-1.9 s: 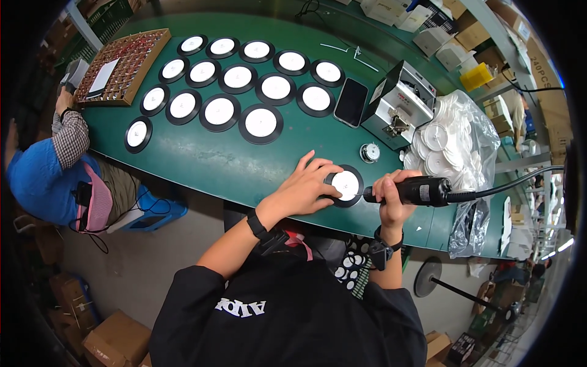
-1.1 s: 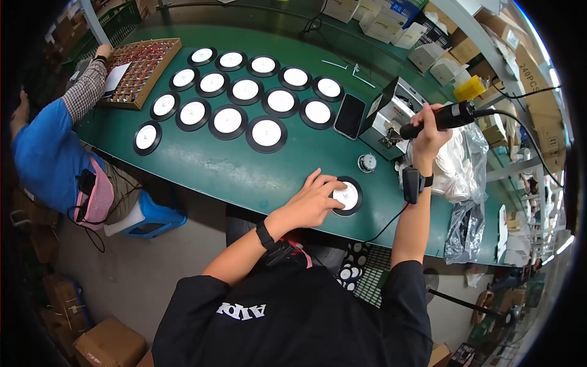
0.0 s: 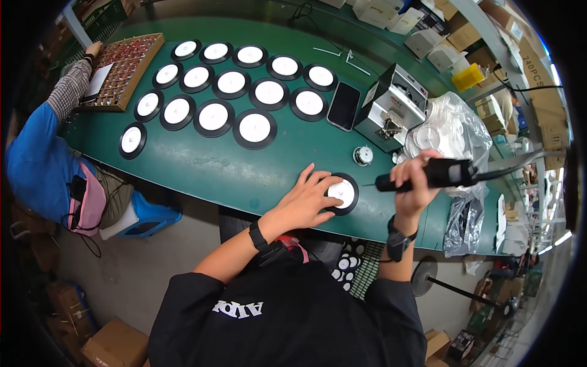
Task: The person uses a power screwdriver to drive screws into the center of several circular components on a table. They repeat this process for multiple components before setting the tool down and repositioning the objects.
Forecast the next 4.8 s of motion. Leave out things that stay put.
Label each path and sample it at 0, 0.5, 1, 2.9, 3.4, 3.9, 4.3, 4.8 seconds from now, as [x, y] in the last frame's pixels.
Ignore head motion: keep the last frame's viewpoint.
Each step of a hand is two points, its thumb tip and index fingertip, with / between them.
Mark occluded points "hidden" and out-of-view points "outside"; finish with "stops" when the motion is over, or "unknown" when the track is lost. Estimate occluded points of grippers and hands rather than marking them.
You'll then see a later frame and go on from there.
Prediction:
black power screwdriver: [431, 175] [410, 203] [412, 206] [409, 222] [410, 207] [408, 198] [409, 196] [433, 282]
black-rimmed white disc: [339, 194] [340, 194] hidden [340, 193] [340, 193] [340, 192] [339, 193] [369, 233]
right hand: [414, 162]/[424, 147] [387, 192]/[402, 179] [387, 193]/[401, 182] [384, 213]/[400, 200] [388, 195]/[401, 184] [382, 186]/[397, 184] [387, 181]/[399, 176] [429, 268]/[441, 257]

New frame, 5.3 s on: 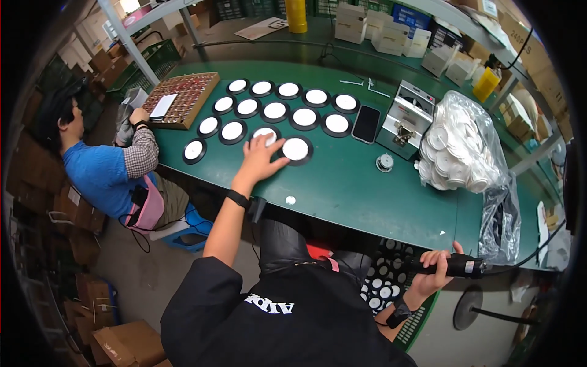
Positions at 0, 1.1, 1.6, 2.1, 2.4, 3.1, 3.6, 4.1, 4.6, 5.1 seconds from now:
black power screwdriver: [448, 266] [446, 148] [412, 180] [396, 175] [400, 173] [433, 112] [418, 176] [412, 179] [435, 99] [431, 174]
black-rimmed white disc: [295, 150] [351, 188] [353, 188] [352, 188] [353, 188] [360, 191] [361, 191] [362, 191] [366, 194] [365, 195]
black-rimmed white disc: [265, 138] [317, 169] stops
left hand: [287, 160]/[282, 141] [342, 204]/[337, 179] [352, 213]/[355, 199] [352, 212]/[355, 199] [355, 211]/[358, 198] [354, 210]/[360, 199] [356, 213]/[361, 203] [367, 213]/[372, 200] [356, 210]/[362, 203] [358, 215]/[364, 206]
right hand: [443, 253]/[456, 240] [429, 138]/[434, 130] [390, 174]/[399, 162] [369, 172]/[380, 165] [375, 170]/[384, 164] [414, 102]/[420, 100] [395, 169]/[404, 159] [391, 172]/[401, 169] [425, 87]/[432, 86] [414, 165]/[423, 155]

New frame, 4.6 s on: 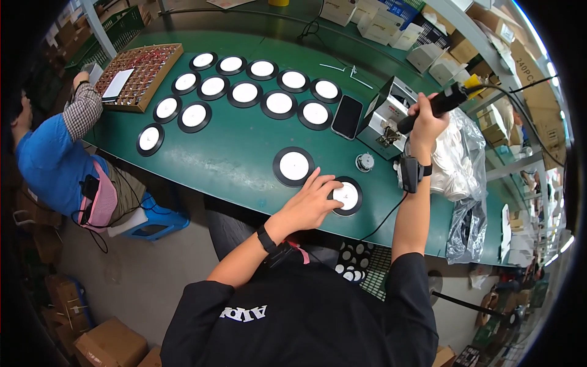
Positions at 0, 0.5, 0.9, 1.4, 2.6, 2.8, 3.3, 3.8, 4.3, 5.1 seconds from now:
black power screwdriver: [434, 108] [422, 189] [408, 201] [412, 188] [412, 185] [413, 186] [439, 215] [445, 157] [441, 151] [393, 188]
black-rimmed white disc: [344, 195] [344, 198] [344, 198] [346, 195] [347, 193] [347, 192] [368, 225] hidden hidden hidden
black-rimmed white disc: [293, 166] [293, 166] [293, 166] [293, 166] [293, 166] [293, 166] [293, 166] [307, 172] [331, 186] [332, 186]
left hand: [332, 211]/[339, 205] [335, 217]/[341, 208] [334, 218]/[339, 209] [343, 217]/[349, 205] [337, 213]/[342, 205] [337, 211]/[342, 202] [346, 232]/[356, 216] [311, 194]/[315, 179] [324, 209]/[331, 201] [328, 211]/[333, 199]
right hand: [426, 95]/[433, 95] [405, 178]/[416, 169] [386, 189]/[399, 185] [394, 179]/[405, 171] [394, 175]/[402, 171] [394, 176]/[403, 175] [435, 203]/[444, 194] [438, 138]/[449, 129] [432, 133]/[437, 129] [366, 181]/[377, 172]

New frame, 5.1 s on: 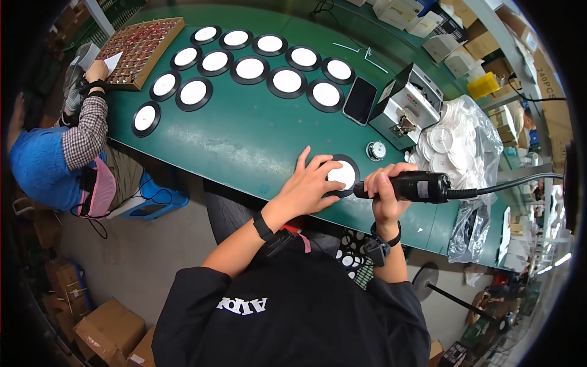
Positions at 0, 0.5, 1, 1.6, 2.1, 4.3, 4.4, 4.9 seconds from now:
black power screwdriver: [407, 186] [406, 187] [400, 184] [458, 140] [446, 153] [435, 188] [461, 156] [447, 157]
black-rimmed white disc: [340, 175] [340, 175] [340, 175] [340, 175] [348, 182] stops
right hand: [380, 175]/[392, 167] [377, 177]/[391, 162] [369, 174]/[382, 171] [444, 120]/[456, 110] [430, 136]/[437, 132] [416, 173]/[425, 169] [450, 135]/[454, 135] [431, 138]/[438, 133]

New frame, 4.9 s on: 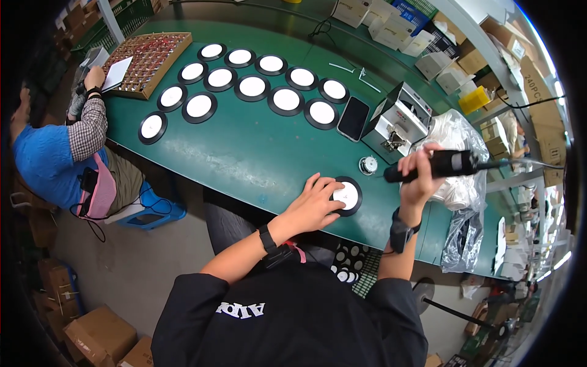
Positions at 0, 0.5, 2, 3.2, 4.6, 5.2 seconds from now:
black power screwdriver: [435, 165] [411, 198] [452, 176] [415, 197] [438, 242] [454, 134]
black-rimmed white disc: [344, 195] [345, 196] [347, 193] [349, 200] [399, 256] hidden
black-rimmed white disc: [285, 100] [285, 100] [285, 100] [285, 100] [278, 121] [301, 159]
black-rimmed white disc: [322, 113] [322, 113] [322, 113] [322, 113] [316, 136] [339, 180]
left hand: [336, 216]/[341, 208] [336, 217]/[343, 207] [339, 218]/[351, 204] [338, 216]/[345, 210] [305, 178]/[309, 147] [324, 214]/[330, 190]
right hand: [419, 148]/[425, 144] [390, 186]/[400, 179] [443, 162]/[453, 150] [395, 186]/[407, 180] [429, 225]/[435, 225] [444, 118]/[449, 116]

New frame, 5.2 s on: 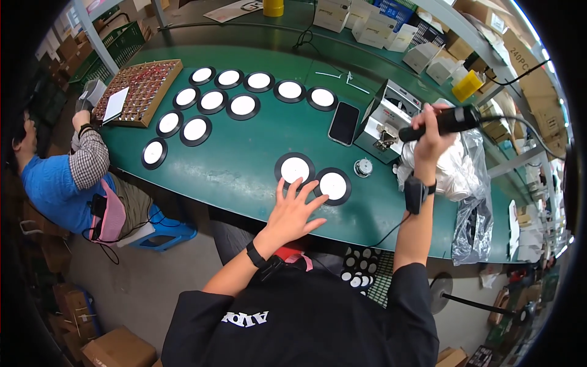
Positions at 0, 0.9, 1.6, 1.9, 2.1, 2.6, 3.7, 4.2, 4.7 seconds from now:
black power screwdriver: [442, 123] [424, 117] [431, 120] [421, 171] [407, 191] [397, 197] [399, 186] [431, 113] [404, 190]
black-rimmed white disc: [332, 186] [337, 192] [338, 194] [337, 192] [338, 192] [337, 191] [337, 192] [335, 201] [334, 199]
left hand: [323, 221]/[327, 197] [327, 229]/[333, 205] [325, 229]/[334, 206] [326, 229]/[333, 206] [333, 232]/[340, 210] [338, 239]/[343, 215] [339, 239]/[343, 215] [332, 233]/[334, 220] [334, 223]/[338, 211]
right hand: [428, 109]/[434, 106] [413, 107]/[418, 108] [418, 108]/[422, 107] [406, 160]/[416, 143] [386, 183]/[398, 167] [374, 188]/[387, 178] [376, 176]/[386, 169] [419, 102]/[426, 98] [382, 179]/[393, 167]

